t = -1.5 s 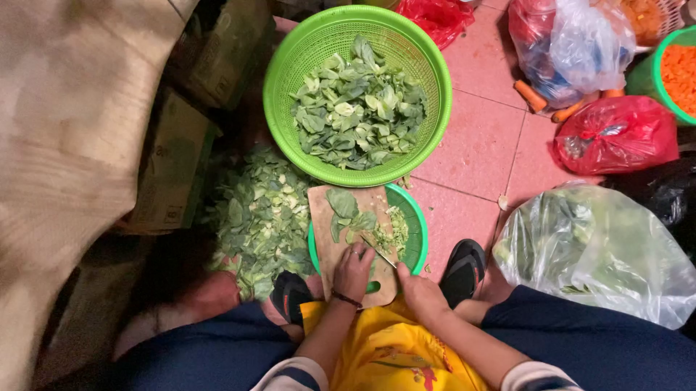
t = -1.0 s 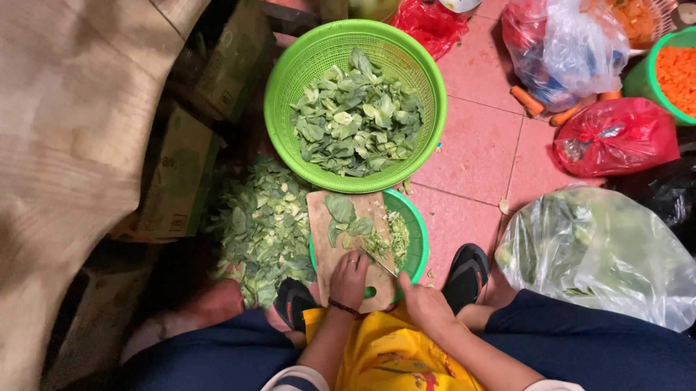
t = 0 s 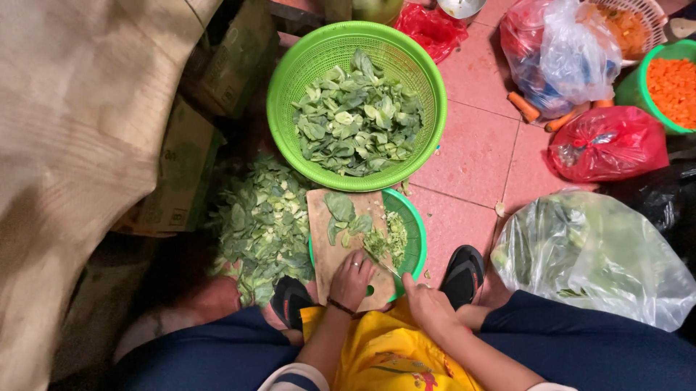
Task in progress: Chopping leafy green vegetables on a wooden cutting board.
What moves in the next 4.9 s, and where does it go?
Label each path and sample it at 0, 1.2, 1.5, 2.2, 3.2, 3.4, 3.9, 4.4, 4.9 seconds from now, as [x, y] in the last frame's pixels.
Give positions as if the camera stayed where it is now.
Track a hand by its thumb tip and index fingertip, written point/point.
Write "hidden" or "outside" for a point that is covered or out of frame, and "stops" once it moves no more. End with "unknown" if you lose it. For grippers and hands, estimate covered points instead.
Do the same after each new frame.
kitchen knife with red handle: [387, 268] [382, 265] [374, 261] [376, 263] [383, 266] [389, 273] [378, 263] [385, 272] [382, 268]
left hand: [374, 267]/[367, 262] [362, 262]/[360, 254] [358, 263]/[358, 256] [352, 269]/[355, 259] [364, 264]/[363, 258] [364, 261]/[362, 256] [365, 261]/[362, 257] [363, 265]/[361, 263] [360, 266]/[358, 261]
right hand: [416, 294]/[412, 284] [404, 291]/[403, 281] [394, 288]/[392, 271] [400, 288]/[397, 278] [407, 291]/[404, 281] [418, 300]/[411, 287] [403, 293]/[399, 280] [415, 297]/[408, 286] [408, 292]/[402, 280]

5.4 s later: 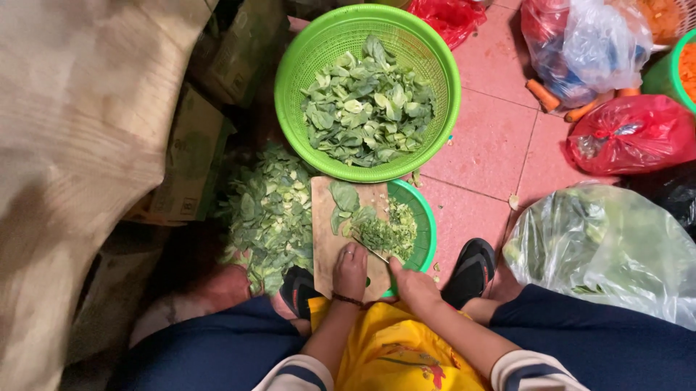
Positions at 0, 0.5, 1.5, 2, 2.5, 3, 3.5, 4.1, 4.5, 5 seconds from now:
kitchen knife with red handle: [377, 254] [386, 263] [381, 255] [382, 262] [381, 247] [378, 257] [377, 263] [369, 258] [373, 264] [411, 258]
pile of chopped greens: [381, 235] [381, 235] [381, 235] [381, 235] [381, 235] [381, 235] [381, 235] [381, 235] [381, 235] [397, 237]
left hand: [365, 252]/[362, 250] [362, 252]/[360, 248] [365, 252]/[364, 251] [362, 253]/[358, 250] [362, 255]/[362, 247] [363, 252]/[361, 249] [358, 252]/[357, 250] [353, 252]/[351, 253] [349, 250]/[347, 251] [378, 257]/[378, 247]
right hand: [402, 280]/[398, 269] [412, 289]/[407, 276] [409, 281]/[402, 268] [411, 288]/[404, 274] [403, 275]/[399, 262] [405, 282]/[400, 272] [405, 288]/[399, 278] [397, 285]/[390, 272] [401, 291]/[393, 275] [433, 287]/[433, 280]

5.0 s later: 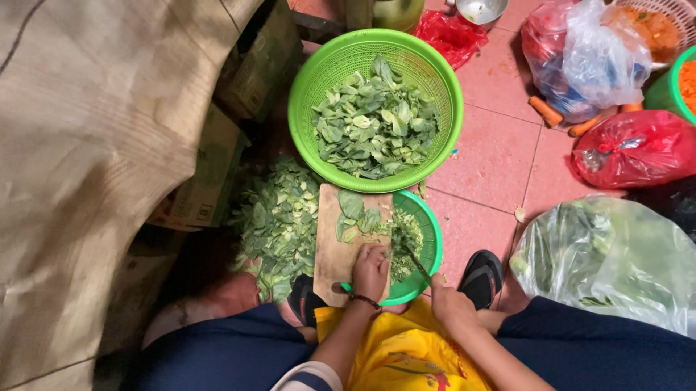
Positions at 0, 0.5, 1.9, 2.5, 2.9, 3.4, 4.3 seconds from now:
kitchen knife with red handle: [418, 263] [415, 252] [410, 240] [416, 237] [405, 241] [401, 242] [403, 251]
bunch of whole green leaves: [353, 214] [353, 214] [353, 214] [353, 214] [353, 214] [353, 214] [354, 230]
left hand: [385, 261]/[385, 251] [364, 233]/[362, 227] [351, 238]/[350, 232] [395, 263]/[395, 258] [350, 227]/[341, 217] [391, 257]/[391, 251] [331, 233]/[336, 221]
right hand: [440, 292]/[440, 285] [429, 285]/[435, 273] [403, 267]/[402, 257] [403, 263]/[404, 252] [397, 268]/[399, 259] [394, 271]/[398, 256] [397, 278]/[402, 269]

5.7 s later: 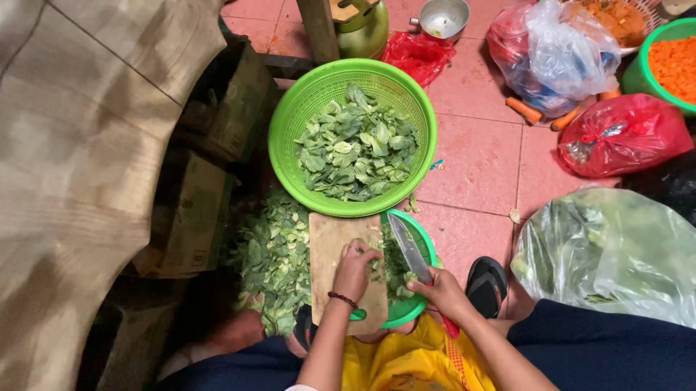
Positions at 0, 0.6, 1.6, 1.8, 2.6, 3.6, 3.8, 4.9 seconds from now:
kitchen knife with red handle: [413, 256] [414, 249] [448, 236] [444, 239] [416, 221] [407, 236] [410, 228] [411, 237]
bunch of whole green leaves: [403, 285] [396, 279] [414, 259] [417, 268] [395, 243] [395, 267] [394, 264] [395, 272]
left hand: [365, 264]/[379, 258] [391, 264]/[387, 262] [381, 240]/[382, 228] [363, 186]/[366, 180] [388, 227]/[377, 229] [344, 145]/[346, 148] [349, 164]/[347, 165] [369, 185]/[372, 179]
right hand: [409, 286]/[408, 281] [400, 281]/[405, 260] [430, 260]/[436, 265] [427, 262]/[430, 262] [401, 245]/[400, 235] [395, 259]/[401, 263] [398, 253]/[401, 255] [396, 262]/[396, 255]

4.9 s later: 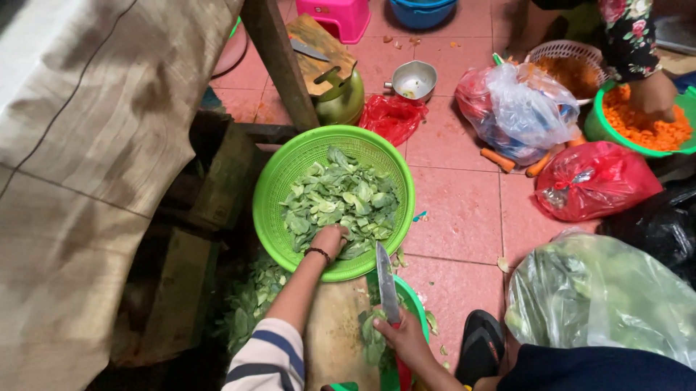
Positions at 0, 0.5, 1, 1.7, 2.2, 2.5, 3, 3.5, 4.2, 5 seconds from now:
kitchen knife with red handle: [388, 293] [390, 288] [389, 296] [402, 285] [390, 284] [380, 291] [367, 300] [380, 297] [370, 307] [356, 316]
bunch of whole green leaves: [373, 333] [377, 327] [376, 334] [386, 324] [363, 314] [358, 328] [353, 346] [358, 344] [361, 356] [360, 366]
left hand: [345, 238]/[348, 232] [340, 222]/[340, 223] [367, 214]/[368, 210] [331, 223]/[330, 214] [342, 311]/[347, 303] [337, 326]/[345, 319] [318, 315]/[316, 302] [344, 329]/[349, 315] [331, 327]/[324, 313] [337, 345]/[344, 334]
right hand: [374, 322]/[374, 313] [376, 317]/[376, 308] [375, 324]/[378, 314] [387, 310]/[389, 303] [372, 312]/[374, 302] [365, 323]/[363, 302] [363, 333]/[357, 323] [368, 328]/[363, 318] [366, 343]/[364, 330] [360, 353]/[358, 336]

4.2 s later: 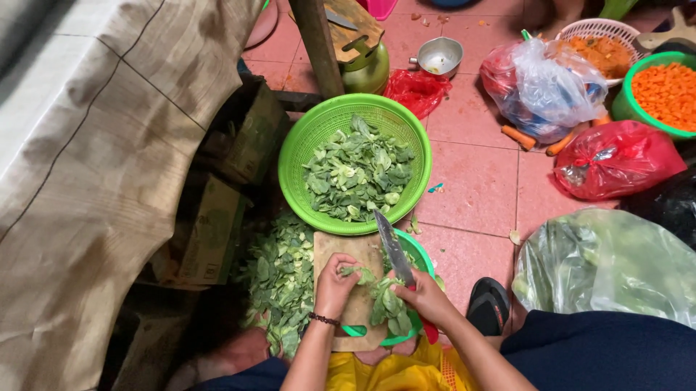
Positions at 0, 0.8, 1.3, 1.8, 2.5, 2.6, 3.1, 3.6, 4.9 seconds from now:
kitchen knife with red handle: [397, 258] [385, 264] [385, 266] [401, 259] [383, 274] [382, 278] [387, 276] [381, 277] [381, 279]
bunch of whole green leaves: [386, 300] [386, 306] [391, 305] [379, 303] [354, 277] [349, 272] [363, 271] [356, 275] [363, 271]
left hand: [360, 273]/[355, 260] [365, 287]/[373, 278] [377, 286]/[377, 268] [376, 283]/[373, 280] [363, 290]/[358, 275] [356, 285]/[355, 270] [370, 278]/[367, 270] stops
right hand: [392, 289]/[390, 279] [386, 295]/[385, 282] [387, 296]/[387, 280] [388, 286]/[387, 274] [393, 293]/[394, 279] [405, 303]/[404, 296] stops

